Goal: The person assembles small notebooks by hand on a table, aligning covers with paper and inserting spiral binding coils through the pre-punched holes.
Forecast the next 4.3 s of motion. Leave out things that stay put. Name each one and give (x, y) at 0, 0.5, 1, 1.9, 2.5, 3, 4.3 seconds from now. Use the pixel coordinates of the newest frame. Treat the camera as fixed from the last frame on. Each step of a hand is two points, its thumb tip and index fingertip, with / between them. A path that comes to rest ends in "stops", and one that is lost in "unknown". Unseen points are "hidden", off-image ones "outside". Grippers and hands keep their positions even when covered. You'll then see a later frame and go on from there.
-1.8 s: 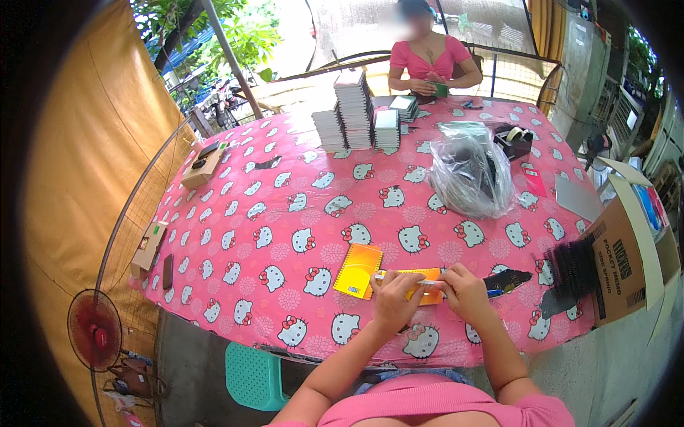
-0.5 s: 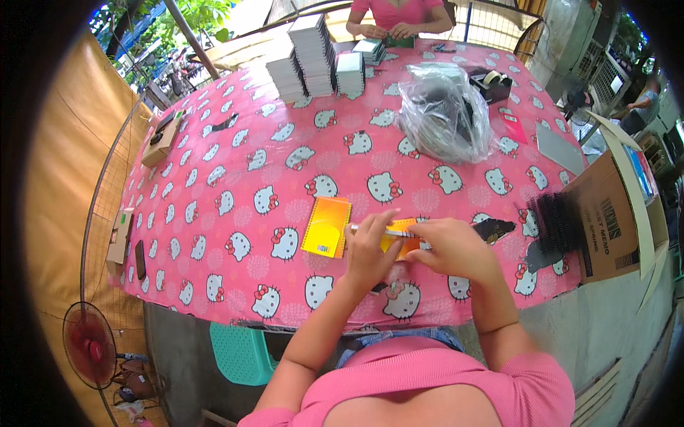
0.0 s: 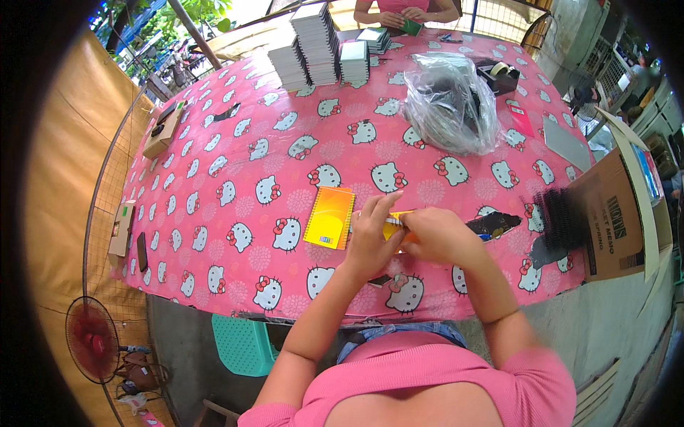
blue-handled cutting pliers: (479, 235) (479, 235) (479, 235) (427, 266) (452, 241) (447, 212) (459, 210)
black spiral binding coil: (402, 222) (388, 217) (388, 215) (411, 228) (412, 236) (411, 237) (391, 215)
left hand: (401, 230)/(399, 194) (382, 223)/(375, 203) (379, 221)/(376, 204) (397, 253)/(396, 244) (405, 275)/(411, 251) (396, 270)/(420, 238) (387, 242)/(391, 217)
right hand: (406, 245)/(411, 231) (399, 239)/(403, 224) (393, 235)/(399, 221) (423, 277)/(428, 252) (450, 258)/(449, 240) (444, 222)/(444, 201) (452, 222)/(463, 205)

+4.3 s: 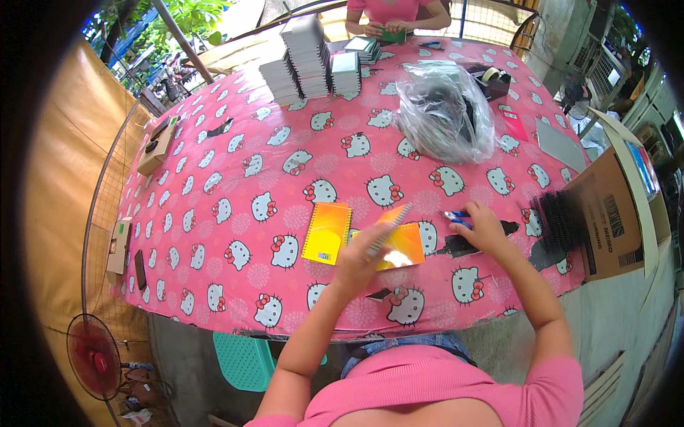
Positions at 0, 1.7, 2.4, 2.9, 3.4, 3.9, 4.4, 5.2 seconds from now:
yellow-orange pocket notebook: (387, 227) (323, 230) stops
blue-handled cutting pliers: (457, 219) (475, 229) stops
black spiral binding coil: (390, 228) (340, 224) stops

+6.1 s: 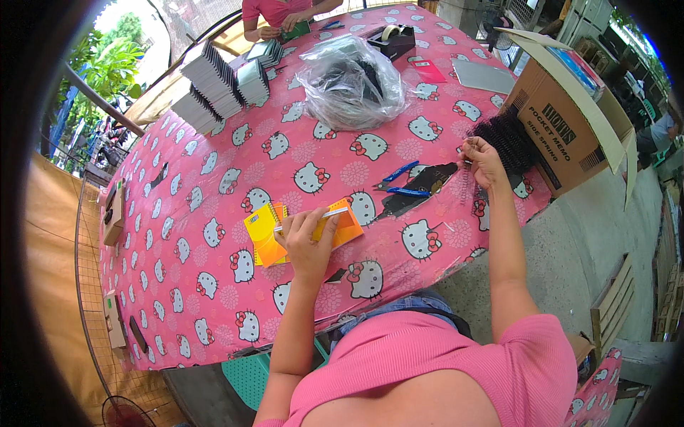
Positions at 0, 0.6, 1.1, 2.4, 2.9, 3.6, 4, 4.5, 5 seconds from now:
black spiral binding coil: (466, 174) (367, 205) (364, 210) (351, 209) (348, 209) (325, 209) (314, 215) (313, 211) (331, 206)
left hand: (336, 219)/(325, 212) (342, 225)/(331, 218) (340, 222)/(330, 214) (345, 221)/(334, 211) (336, 220)/(315, 193) (319, 219)/(293, 194) (312, 223)/(299, 210) stops
right hand: (466, 141)/(463, 141) (363, 213)/(358, 199) (354, 218)/(353, 206) (354, 223)/(357, 207) (342, 229)/(343, 214) (334, 227)/(335, 212) (327, 234)/(325, 213) (319, 232)/(319, 217) (304, 222)/(302, 201)

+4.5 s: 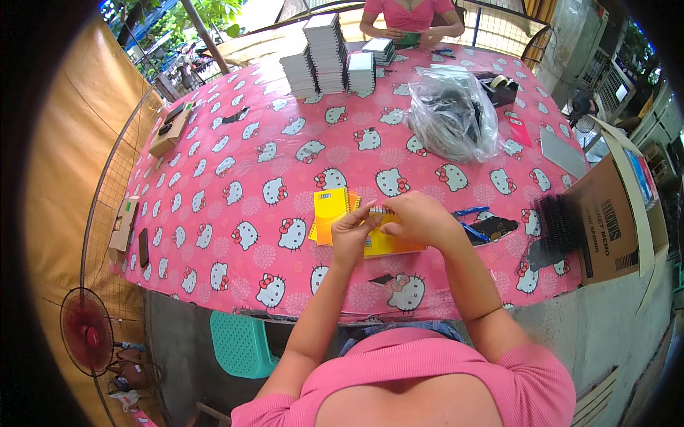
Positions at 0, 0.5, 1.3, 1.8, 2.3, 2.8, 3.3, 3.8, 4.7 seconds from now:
blue-handled cutting pliers: (469, 222) (469, 222) (469, 222) (469, 222) (469, 222) (469, 222) (469, 222) (464, 228) (439, 266)
black spiral binding coil: (390, 211) (412, 214) (400, 219) (412, 215) (415, 216) (414, 217) (411, 218) (403, 205) (414, 233)
left hand: (378, 219)/(374, 201) (379, 223)/(375, 204) (380, 226)/(378, 210) (379, 225)/(377, 209) (379, 225)/(377, 211) (381, 226)/(379, 213) (378, 227)/(378, 215) (388, 219)/(378, 212) (403, 261)/(403, 251)
right hand: (388, 233)/(393, 219) (381, 218)/(387, 199) (395, 239)/(403, 224) (385, 215)/(392, 204) (387, 218)/(391, 212) (392, 224)/(394, 217) (392, 241)/(400, 230) (469, 231)/(477, 213) (441, 266)/(427, 264)

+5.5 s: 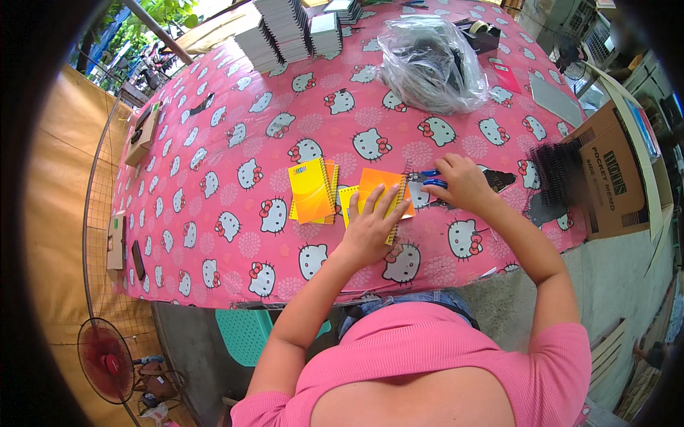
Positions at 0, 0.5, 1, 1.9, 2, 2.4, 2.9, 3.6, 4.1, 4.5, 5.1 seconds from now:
yellow-orange pocket notebook: (378, 199) (378, 198) (380, 197) (313, 194) stops
yellow-orange pocket notebook: (373, 205) (373, 205) (373, 205) (373, 205) (373, 205) (373, 205) (373, 205) (373, 205) (383, 193) stops
blue-handled cutting pliers: (433, 178) (436, 177) (432, 191) (459, 218) stops
black spiral binding coil: (399, 207) (398, 207) (399, 207) (343, 185) (335, 183) stops
black spiral binding coil: hidden hidden hidden hidden hidden hidden (524, 185) (480, 182) (431, 188) (442, 200) (426, 193)
left hand: (392, 239)/(408, 200) (392, 239)/(407, 199) (392, 233)/(407, 197) (289, 171)/(369, 162) (352, 232)/(506, 281) outside unknown
right hand: (427, 190)/(437, 168) (431, 187)/(443, 165) (427, 197)/(443, 195) (463, 30)/(469, 25) (460, 34)/(467, 29) (524, 143)/(535, 151) (526, 176)/(530, 171) (484, 172)/(484, 166) (430, 189)/(429, 176) (445, 201)/(443, 191) (421, 196)/(417, 184)

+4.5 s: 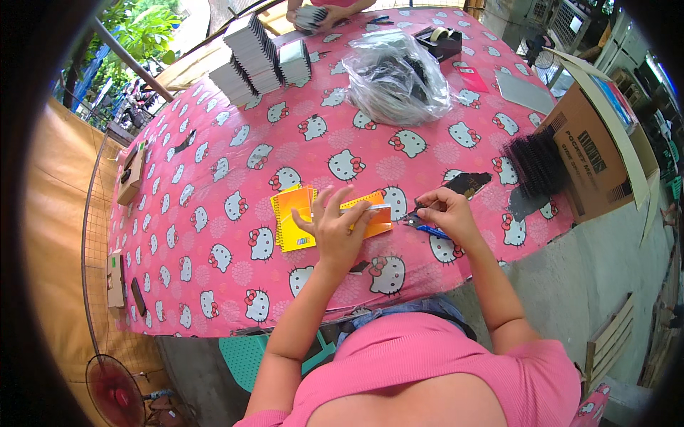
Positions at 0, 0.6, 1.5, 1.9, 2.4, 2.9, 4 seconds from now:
yellow-orange pocket notebook: (361, 215) (357, 214) (357, 213) (354, 216) (358, 213) (353, 219) (344, 218)
black spiral binding coil: (419, 209) (401, 205) (395, 205) (391, 210) (379, 206) (373, 210) (347, 204)
left hand: (368, 211)/(362, 205) (374, 216)/(365, 207) (370, 217)/(365, 204) (370, 219)/(363, 206) (372, 215)/(364, 198) (367, 215)/(350, 180) (339, 214)/(331, 200)
right hand: (422, 210)/(419, 200) (396, 209)/(391, 197) (385, 210)/(391, 196) (399, 199)/(401, 190) (389, 220)/(392, 208) (378, 219)/(383, 212) (355, 223)/(360, 209)

